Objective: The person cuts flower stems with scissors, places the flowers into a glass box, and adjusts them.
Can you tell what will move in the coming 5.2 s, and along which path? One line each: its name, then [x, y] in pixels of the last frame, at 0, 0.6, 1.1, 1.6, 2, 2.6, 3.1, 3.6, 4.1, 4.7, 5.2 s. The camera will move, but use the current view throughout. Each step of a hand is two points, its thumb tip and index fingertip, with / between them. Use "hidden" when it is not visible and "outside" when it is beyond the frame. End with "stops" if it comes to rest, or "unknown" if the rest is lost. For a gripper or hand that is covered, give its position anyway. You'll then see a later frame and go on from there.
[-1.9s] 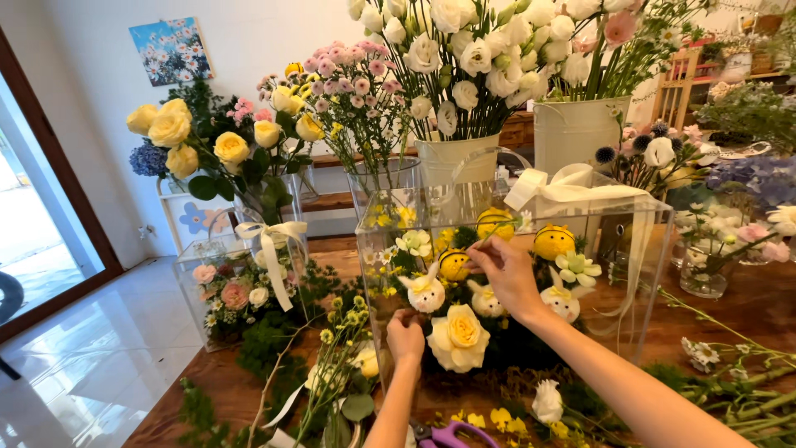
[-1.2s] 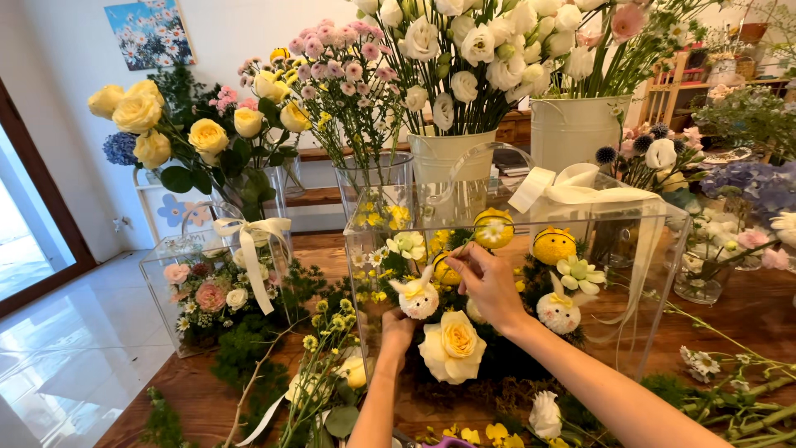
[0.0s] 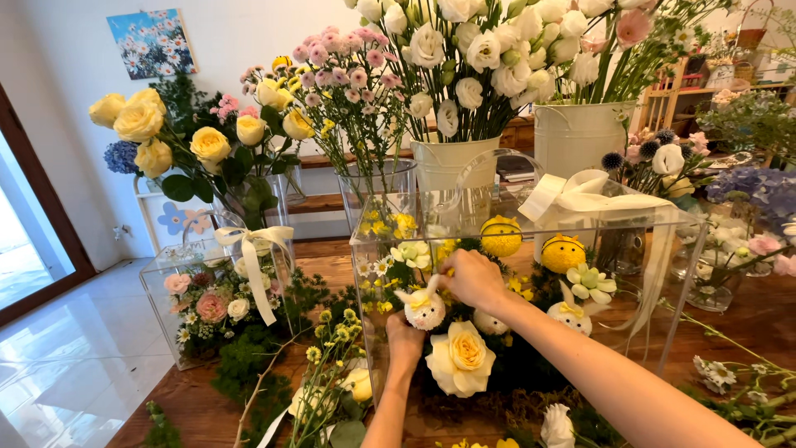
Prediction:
small single daisy sprig: [438, 276] [438, 269] [437, 263] [438, 259] [439, 256] [440, 251] [438, 251] [442, 253] [445, 253] [442, 259] [447, 261]
right hand: [436, 281]/[436, 276] [442, 285]/[438, 295] [435, 266]/[438, 267] [441, 280]/[436, 283] [447, 285]/[434, 290] [441, 274]/[438, 273] [439, 271]/[440, 268] [444, 274]/[440, 269] [443, 271]/[440, 266] [447, 274]/[440, 269] [447, 276]/[441, 274]

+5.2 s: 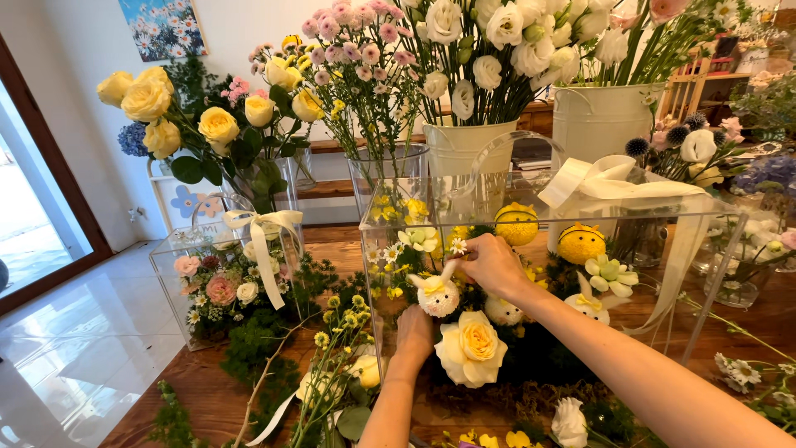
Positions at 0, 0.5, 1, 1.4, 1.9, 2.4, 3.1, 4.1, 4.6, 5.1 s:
left hand: [433, 327]/[429, 325] [430, 327]/[427, 329] [427, 325]/[425, 329] [425, 318]/[417, 328] [422, 328]/[418, 315] [350, 365]/[339, 352] [365, 354]/[351, 346] [357, 398]/[349, 393] outside/[384, 426] outside
right hand: [456, 266]/[451, 264] [466, 265]/[460, 240] [490, 266]/[473, 241] [498, 268]/[485, 247] [607, 360]/[596, 365] outside outside outside/[621, 432] outside outside

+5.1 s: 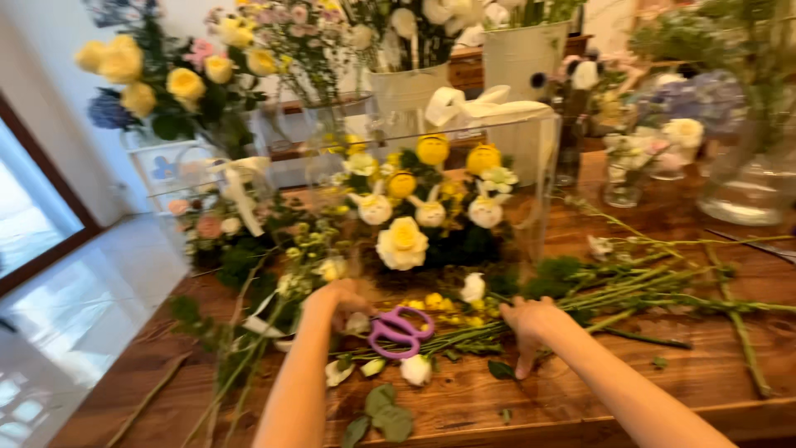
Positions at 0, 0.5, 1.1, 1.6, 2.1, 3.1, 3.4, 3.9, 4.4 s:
purple-handled scissors: [396, 331] [396, 331] [396, 331] [396, 331] [393, 346] [726, 235] [644, 216] [651, 173] [711, 199]
long branched white daisy stem: [620, 264] [620, 264] [620, 264] [620, 264] [620, 264] [620, 264] [615, 238] [605, 214] [715, 163]
left hand: [377, 315]/[358, 315] [380, 319]/[353, 319] [438, 302]/[429, 300] [412, 294]/[405, 290] [270, 295]/[267, 298] [589, 247]/[587, 246] [606, 254]/[611, 240] [600, 243]/[613, 243] [659, 192]/[657, 177]
right hand: [517, 375]/[498, 306] [509, 381]/[494, 318] [636, 306]/[625, 297] [454, 331]/[453, 328] [406, 348]/[390, 318] [694, 254]/[706, 233] [634, 225]/[643, 218] [640, 189]/[640, 178] [662, 199]/[691, 191]

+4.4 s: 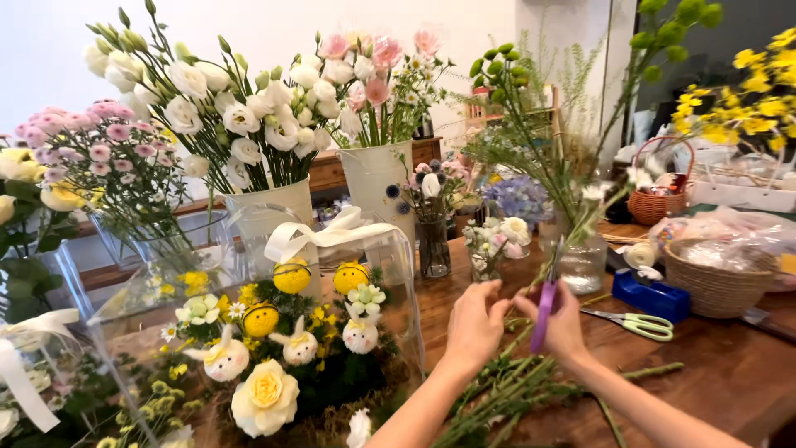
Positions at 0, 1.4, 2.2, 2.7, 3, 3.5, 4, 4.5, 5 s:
purple-handled scissors: [545, 307] outside outside outside outside outside outside outside outside
long branched white daisy stem: [537, 276] [278, 413] [327, 397] [332, 414] [328, 415] [321, 424] [347, 409] [369, 385] [386, 382]
left hand: [506, 300]/[501, 284] outside [280, 435]/[288, 437] [289, 438]/[300, 435] [285, 439]/[294, 438] [283, 432]/[288, 442] [307, 410]/[320, 414] [348, 405]/[350, 397] [370, 402]/[373, 395]
right hand: [512, 299]/[532, 288] outside outside outside outside outside [454, 440]/outside [483, 405]/outside [476, 377]/[458, 441]

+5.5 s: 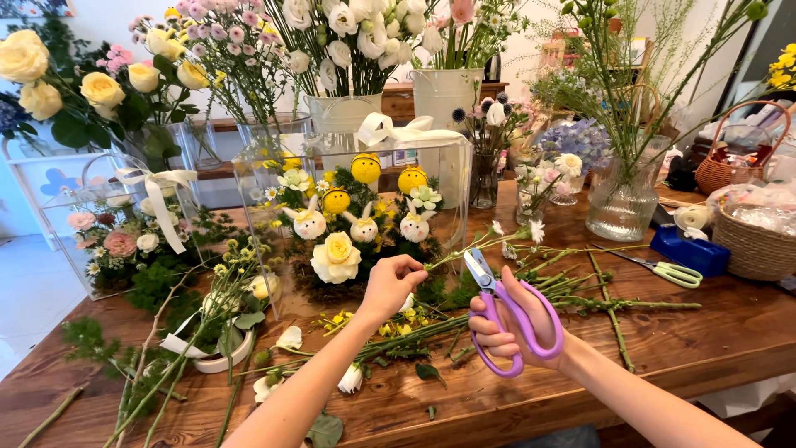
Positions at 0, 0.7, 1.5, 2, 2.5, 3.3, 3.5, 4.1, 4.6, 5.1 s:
purple-handled scissors: [507, 312] [506, 311] [509, 307] [511, 310] [512, 310] [523, 320] [536, 323] [533, 318] [487, 327] [453, 324]
long branched white daisy stem: [442, 260] [443, 257] [445, 259] [447, 263] [448, 264] [449, 272] [462, 275] [465, 261] [414, 245] [346, 237]
left hand: [426, 272]/[424, 277] [427, 272]/[428, 267] [431, 274]/[432, 271] [431, 278]/[432, 274] [430, 279]/[434, 279] [428, 283]/[426, 290] [445, 282]/[443, 292] [447, 274]/[447, 268] [404, 266]/[404, 264] [355, 257]/[355, 257]
right hand: [504, 267]/[484, 312] [512, 262]/[481, 303] [517, 257]/[483, 297] [518, 260]/[487, 302] [515, 261]/[485, 302] [508, 281]/[501, 321] [518, 288]/[513, 323] [512, 288]/[509, 313] [455, 303]/[460, 327] [420, 307]/[443, 333]

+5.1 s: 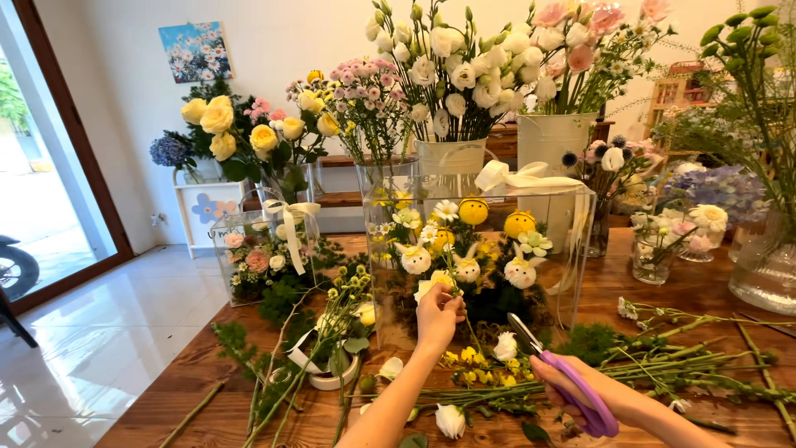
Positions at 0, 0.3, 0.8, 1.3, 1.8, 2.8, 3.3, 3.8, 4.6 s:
purple-handled scissors: [566, 381] [570, 378] [572, 364] [549, 359] [541, 383] [541, 386] [540, 387] [538, 384] [541, 380]
long branched white daisy stem: [450, 274] [455, 264] [480, 271] [470, 272] [419, 304] [410, 295] [403, 294] [406, 293] [453, 242]
left hand: [457, 295]/[457, 295] [464, 285]/[462, 281] [494, 296]/[492, 295] [483, 302]/[480, 299] [418, 325]/[420, 325] [413, 323]/[413, 322] [408, 319]/[407, 318] [409, 320]/[408, 317] [443, 272]/[443, 265]
right hand: [527, 356]/[553, 389] [537, 391]/[557, 386] [539, 385]/[571, 354] [529, 379]/[553, 356] [512, 402]/[519, 369] [511, 403]/[519, 372] [512, 402]/[519, 378] [515, 399]/[519, 378] [455, 269]/[454, 257]

